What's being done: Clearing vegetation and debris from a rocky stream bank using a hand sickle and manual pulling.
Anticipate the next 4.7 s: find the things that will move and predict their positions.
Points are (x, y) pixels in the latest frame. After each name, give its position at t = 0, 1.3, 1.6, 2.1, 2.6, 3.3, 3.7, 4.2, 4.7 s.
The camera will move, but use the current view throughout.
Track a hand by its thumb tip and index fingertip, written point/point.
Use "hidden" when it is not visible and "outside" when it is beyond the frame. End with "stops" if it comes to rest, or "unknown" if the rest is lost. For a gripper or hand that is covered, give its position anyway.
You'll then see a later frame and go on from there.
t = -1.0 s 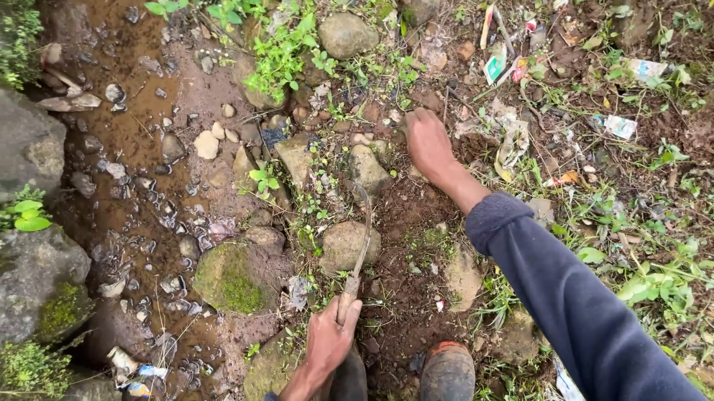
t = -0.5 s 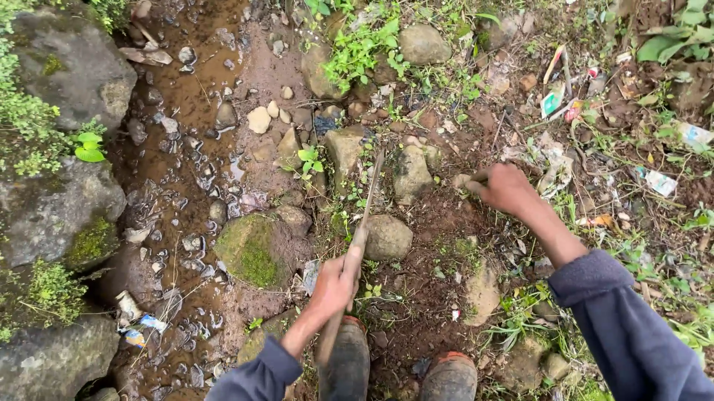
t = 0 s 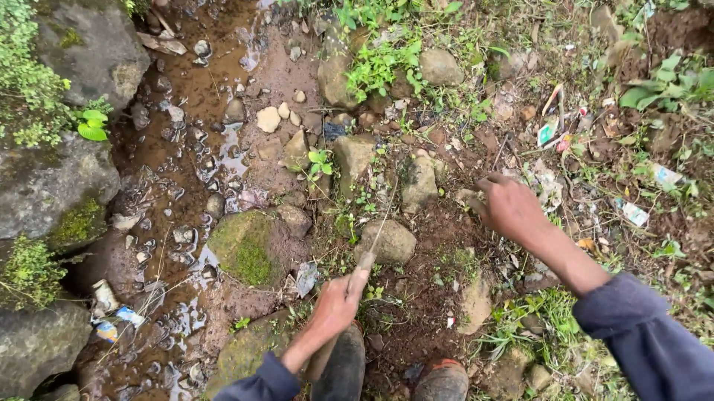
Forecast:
hand sickle with wooden handle: (365, 263) (322, 248) (312, 244) (305, 249) (301, 250) (302, 245) (294, 244) (288, 244) (305, 244)
small green weed tuft: (363, 203) (363, 203) (363, 203) (363, 203) (363, 203) (347, 213) (343, 206) (337, 186) (389, 202)
left hand: (362, 272)/(362, 298) (318, 265)/(327, 288) (310, 264)/(320, 291) (304, 263)/(317, 288) (300, 266)/(311, 288) (301, 261)/(314, 282) (294, 259)/(307, 279) (287, 260)/(303, 282) (303, 260)/(316, 282)
right hand: (471, 200)/(477, 193) (366, 183)/(360, 167) (376, 196)/(371, 194) (369, 181)/(365, 178) (359, 192)/(360, 192) (353, 211)/(351, 210) (350, 208)/(348, 201) (350, 198)/(347, 191) (401, 207)/(396, 206)

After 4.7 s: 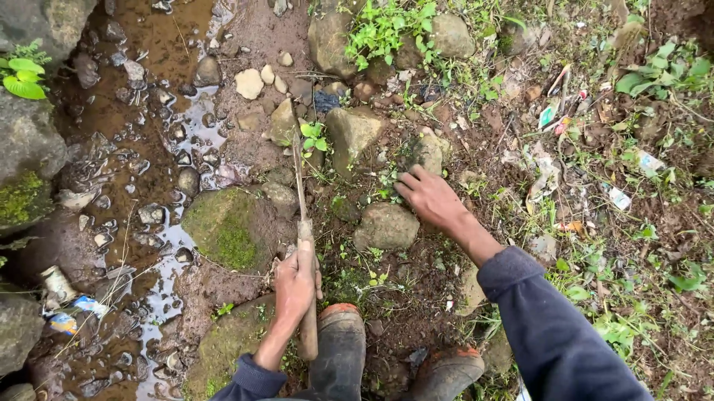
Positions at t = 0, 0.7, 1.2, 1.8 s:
hand sickle with wooden handle: (305, 229) (352, 242) (329, 247) (353, 241)
left hand: (303, 246)/(318, 270) (347, 258)/(344, 288) (326, 265)/(334, 291) (349, 256)/(353, 284)
right hand: (407, 189)/(401, 188) (499, 215)/(521, 202) (402, 168)/(399, 162) (459, 178)/(458, 179)

